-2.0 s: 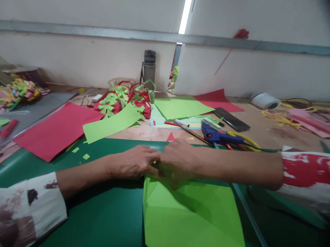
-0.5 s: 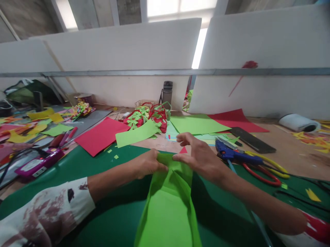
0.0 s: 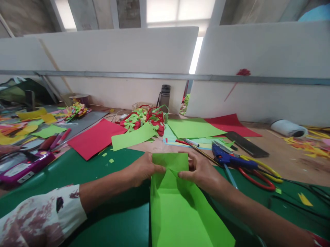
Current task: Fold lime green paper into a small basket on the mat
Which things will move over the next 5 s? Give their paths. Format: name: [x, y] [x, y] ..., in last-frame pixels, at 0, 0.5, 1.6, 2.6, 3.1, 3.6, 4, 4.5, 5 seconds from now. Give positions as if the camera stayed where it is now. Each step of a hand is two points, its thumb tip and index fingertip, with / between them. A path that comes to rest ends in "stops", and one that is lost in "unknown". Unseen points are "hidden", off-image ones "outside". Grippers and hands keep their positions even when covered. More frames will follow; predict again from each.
lime green folded paper: [176, 207] [174, 207] [170, 211] [174, 211] [168, 210] [170, 216] [169, 215] [171, 204] [170, 205]
left hand: [170, 174]/[176, 162] [168, 175]/[175, 164] [171, 175]/[173, 164] [170, 177]/[175, 165] [171, 172]/[172, 162] [173, 176]/[173, 168] [174, 179]/[173, 170] [170, 170]/[172, 155] [171, 170]/[173, 159]
right hand: [178, 175]/[173, 154] [175, 176]/[173, 173] [174, 178]/[176, 148] [173, 179]/[171, 175] [179, 165]/[181, 155] [179, 182]/[183, 188] [179, 180]/[185, 190] [179, 175]/[179, 143] [176, 175]/[172, 175]

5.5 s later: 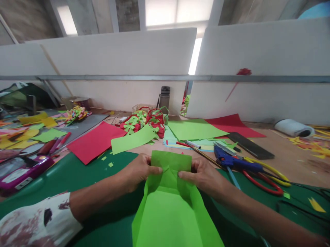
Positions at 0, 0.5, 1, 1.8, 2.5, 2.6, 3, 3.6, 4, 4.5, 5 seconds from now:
lime green folded paper: [171, 207] [174, 210] [178, 215] [177, 218] [183, 216] [186, 217] [187, 217] [186, 215] [192, 217] [191, 218] [185, 223]
left hand: [167, 174]/[168, 170] [169, 176]/[173, 169] [161, 183]/[176, 170] [154, 178]/[163, 174] [167, 181]/[172, 175] [168, 183]/[172, 177] [165, 185]/[173, 181] [171, 184]/[180, 174] [174, 183]/[182, 174] [174, 186]/[177, 178] [171, 190]/[174, 183]
right hand: [178, 177]/[172, 179] [178, 178]/[171, 176] [183, 180]/[173, 183] [192, 187]/[184, 185] [188, 180]/[189, 185] [187, 181]/[186, 185] [186, 181]/[181, 185] [183, 180]/[177, 179] [180, 179]/[177, 176] [185, 185]/[183, 182] [205, 194]/[184, 191]

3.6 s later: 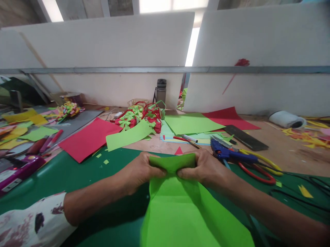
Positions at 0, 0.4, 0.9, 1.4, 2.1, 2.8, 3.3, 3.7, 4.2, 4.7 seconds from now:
lime green folded paper: [183, 209] [189, 211] [189, 212] [182, 217] [184, 228] [188, 234] [189, 226] [190, 229] [185, 226] [177, 216]
left hand: [168, 179]/[177, 169] [172, 178]/[179, 169] [171, 181]/[175, 173] [169, 185]/[171, 178] [152, 182]/[169, 183] [154, 184]/[166, 187] [166, 179]/[170, 183] [165, 179]/[169, 184] [170, 180]/[168, 185] [172, 179]/[172, 184]
right hand: [181, 175]/[175, 174] [177, 173]/[175, 171] [182, 179]/[180, 177] [202, 188]/[182, 186] [189, 179]/[180, 186] [190, 181]/[176, 186] [189, 180]/[176, 187] [187, 180]/[176, 186] [189, 179]/[176, 180] [182, 178]/[186, 184]

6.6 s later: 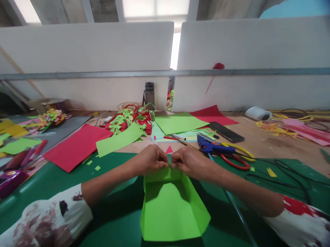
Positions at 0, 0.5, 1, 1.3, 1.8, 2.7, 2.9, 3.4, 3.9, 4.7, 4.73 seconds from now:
lime green folded paper: [172, 206] [180, 201] [181, 197] [183, 198] [174, 191] [176, 172] [176, 171] [177, 172] [179, 174] [176, 166] [176, 166]
left hand: [164, 166]/[165, 170] [163, 167]/[163, 170] [160, 171]/[162, 174] [161, 171]/[162, 175] [160, 161]/[160, 157] [159, 146]/[160, 150] [159, 147]/[160, 151] [161, 149]/[161, 156] [169, 149]/[172, 152] [165, 147]/[166, 152] [166, 147]/[165, 154]
right hand: [175, 166]/[179, 172] [177, 161]/[180, 168] [176, 167]/[178, 170] [177, 172]/[180, 173] [177, 157]/[181, 163] [182, 148]/[175, 144] [181, 149]/[174, 143] [180, 151]/[174, 145] [181, 150]/[175, 144] [185, 149]/[177, 142] [185, 149]/[177, 142]

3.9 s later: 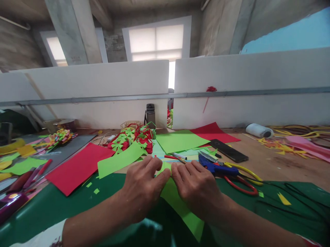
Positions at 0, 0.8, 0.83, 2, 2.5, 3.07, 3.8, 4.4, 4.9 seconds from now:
lime green folded paper: [175, 199] [173, 190] [173, 190] [173, 200] [176, 202] [177, 203] [165, 188] [168, 188] [170, 183]
left hand: [165, 172]/[169, 174] [162, 169]/[162, 174] [162, 169]/[162, 176] [166, 177]/[169, 179] [166, 174]/[171, 181] [169, 175]/[172, 174] [154, 170]/[155, 174] [161, 169]/[162, 172] [160, 169]/[166, 168]
right hand: [178, 172]/[172, 166] [181, 171]/[174, 163] [181, 171]/[174, 163] [177, 176]/[171, 171] [178, 174]/[173, 174] stops

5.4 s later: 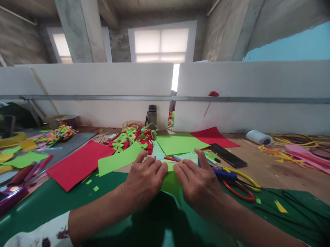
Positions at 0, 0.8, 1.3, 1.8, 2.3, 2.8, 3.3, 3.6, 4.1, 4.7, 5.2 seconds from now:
lime green folded paper: [170, 181] [172, 167] [167, 177] [169, 184] [158, 213] [162, 222] [162, 211] [162, 228] [170, 229] [170, 212] [172, 209]
left hand: [164, 168]/[167, 167] [163, 172]/[171, 164] [163, 168]/[171, 162] [165, 159]/[162, 169] [156, 191]/[157, 190] [158, 203]/[158, 200] [162, 190]/[155, 194] [161, 198]/[156, 200] [164, 208]/[165, 174] [155, 188]/[163, 175] [158, 181]/[166, 179]
right hand: [183, 172]/[174, 173] [180, 171]/[178, 174] [180, 183]/[173, 179] unknown

